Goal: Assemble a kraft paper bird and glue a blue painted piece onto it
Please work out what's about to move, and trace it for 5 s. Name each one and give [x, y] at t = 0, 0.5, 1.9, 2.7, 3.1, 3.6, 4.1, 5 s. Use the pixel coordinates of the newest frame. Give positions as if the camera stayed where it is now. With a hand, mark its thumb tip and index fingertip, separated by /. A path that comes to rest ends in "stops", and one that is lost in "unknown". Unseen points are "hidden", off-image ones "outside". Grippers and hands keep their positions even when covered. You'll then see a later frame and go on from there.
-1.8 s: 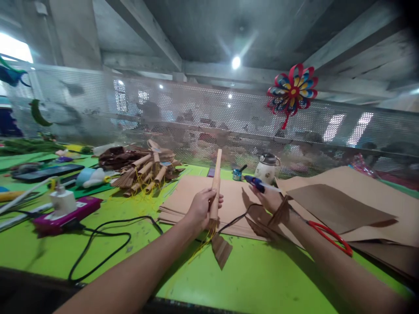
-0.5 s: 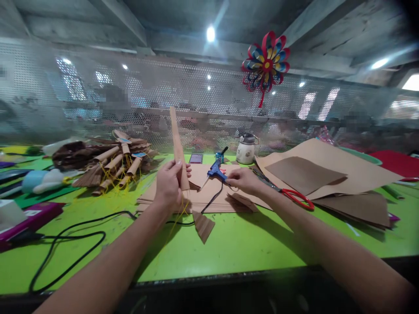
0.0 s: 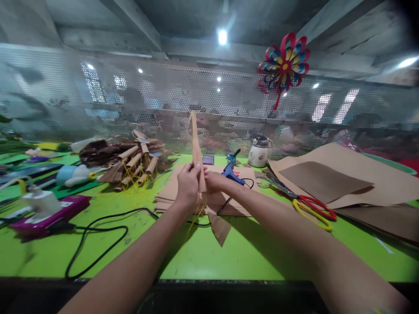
rolled kraft paper bird body with pleated tail: [198, 159] [203, 164] [226, 177] [225, 179] [222, 175] [222, 175] [222, 177] [229, 183]
pleated brown paper wing: [238, 179] [227, 161] [238, 174] [240, 177] [255, 171] [253, 198] [251, 205] [251, 205]
pleated brown paper wing: [261, 206] [261, 206] [261, 206] [261, 206] [261, 206] [261, 206] [260, 205] [250, 168]
left hand: [200, 161]/[203, 164] [205, 163]/[208, 165] [226, 184]/[231, 182] [225, 185]/[229, 183] [221, 182]/[225, 183] [223, 180]/[224, 182] [224, 178]/[225, 181] [234, 189]/[234, 188]
right hand: [196, 189]/[196, 184] [229, 171]/[229, 176] [239, 190]/[240, 194] [239, 194]/[236, 194] [252, 183]/[251, 187] [257, 189]/[257, 195] [262, 213]/[266, 214] [242, 183]/[247, 184]

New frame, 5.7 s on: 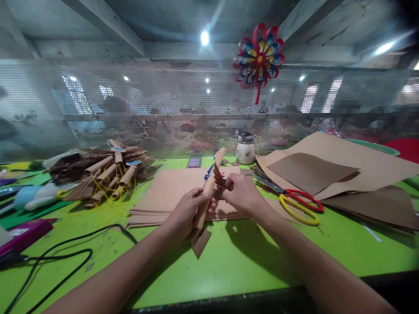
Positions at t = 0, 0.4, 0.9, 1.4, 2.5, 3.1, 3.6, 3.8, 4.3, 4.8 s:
pleated brown paper wing: [219, 176] [217, 173] [212, 173] [210, 174] [211, 177] [211, 174] [223, 172] [222, 173] [220, 173] [210, 174]
left hand: [215, 196]/[212, 194] [214, 196]/[213, 195] [215, 197]/[214, 196] [212, 192]/[217, 192] [216, 191]/[214, 199] [216, 193]/[214, 200] [218, 194]/[217, 202] [219, 195]/[217, 202] [219, 193]/[216, 203] [213, 189]/[216, 197]
right hand: [227, 191]/[226, 192] [217, 188]/[222, 190] [214, 184]/[217, 187] [214, 187]/[215, 188] [215, 187]/[220, 187] [214, 181]/[218, 173] [216, 180]/[221, 186] [217, 178]/[221, 185] [217, 178]/[221, 185] [221, 170]/[223, 180]

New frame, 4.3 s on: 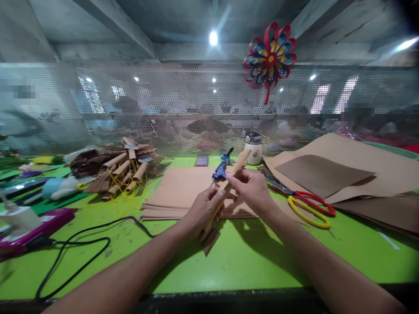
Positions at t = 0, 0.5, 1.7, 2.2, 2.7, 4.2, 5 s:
rolled kraft paper bird body with pleated tail: [226, 188] [221, 185] [222, 189] [228, 189] [236, 182] [220, 178] [194, 170]
pleated brown paper wing: [234, 170] [225, 171] [216, 168] [221, 168] [231, 161] [214, 164] [184, 157]
left hand: [229, 190]/[225, 200] [223, 187]/[225, 194] [216, 189]/[228, 199] [196, 174]/[199, 180] unknown
right hand: [227, 176]/[231, 183] [232, 168]/[232, 178] [226, 180]/[225, 184] [230, 178]/[228, 183] [239, 172]/[237, 175] [223, 181]/[222, 186] [218, 173]/[221, 167]

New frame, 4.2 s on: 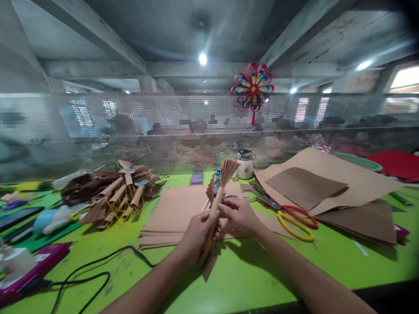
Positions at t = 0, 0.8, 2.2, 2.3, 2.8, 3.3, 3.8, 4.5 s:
rolled kraft paper bird body with pleated tail: [217, 202] [192, 194] [206, 196] stops
blue hot glue gun: [217, 186] [215, 191] [238, 190] stops
pleated brown paper wing: [211, 189] [183, 183] hidden hidden hidden hidden hidden hidden
left hand: [222, 211]/[222, 219] [195, 196]/[200, 202] [203, 201]/[214, 209] stops
right hand: [220, 206]/[219, 209] [215, 193]/[217, 186] [243, 192]/[234, 202] [242, 192]/[234, 204] stops

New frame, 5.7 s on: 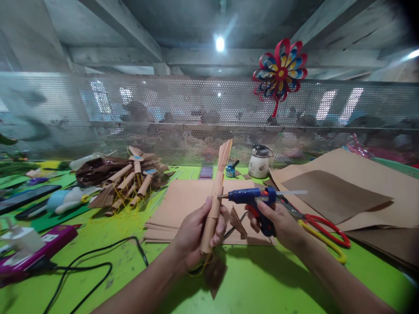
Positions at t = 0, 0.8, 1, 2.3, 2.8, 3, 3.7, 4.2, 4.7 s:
rolled kraft paper bird body with pleated tail: [216, 196] [218, 199] [217, 198] [219, 198] [218, 199] [218, 199] [214, 197] [208, 193] [208, 190]
blue hot glue gun: [252, 198] [253, 196] [253, 197] [250, 196] [251, 198] [253, 197] [253, 204] [267, 186] [232, 179]
left hand: [212, 199]/[226, 214] [214, 201]/[228, 215] [213, 200]/[227, 214] [214, 201]/[228, 214] [214, 200]/[228, 214] [213, 201]/[228, 214] [209, 199]/[221, 212] [207, 197]/[216, 202] [211, 198]/[215, 203]
right hand: [256, 202]/[252, 220] [256, 201]/[250, 216] [256, 201]/[249, 214] [253, 201]/[247, 216] [253, 205]/[249, 220] [254, 202]/[249, 216] [256, 211]/[252, 227] [259, 189]/[263, 200] [230, 180]/[232, 175]

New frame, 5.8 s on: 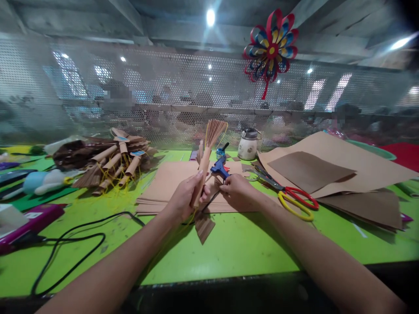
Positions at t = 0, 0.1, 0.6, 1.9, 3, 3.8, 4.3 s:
rolled kraft paper bird body with pleated tail: [203, 168] [204, 170] [203, 174] [216, 180] [218, 181] [216, 179] [213, 174]
pleated brown paper wing: [219, 183] [219, 185] [213, 178] [200, 171] [196, 175] [194, 175] [187, 178]
pleated brown paper wing: [200, 153] [201, 154] [200, 156] hidden hidden [214, 165] [206, 159]
left hand: [204, 173]/[210, 177] [205, 174]/[211, 179] [204, 176]/[211, 182] [215, 183]/[219, 189] [218, 184]/[221, 191] [217, 183]/[217, 192] [216, 181]/[211, 185]
right hand: [222, 189]/[226, 194] [219, 189]/[223, 189] [228, 180]/[231, 181] [228, 176]/[228, 175] [224, 178]/[225, 177] [222, 179]/[227, 184] [218, 182]/[224, 184]

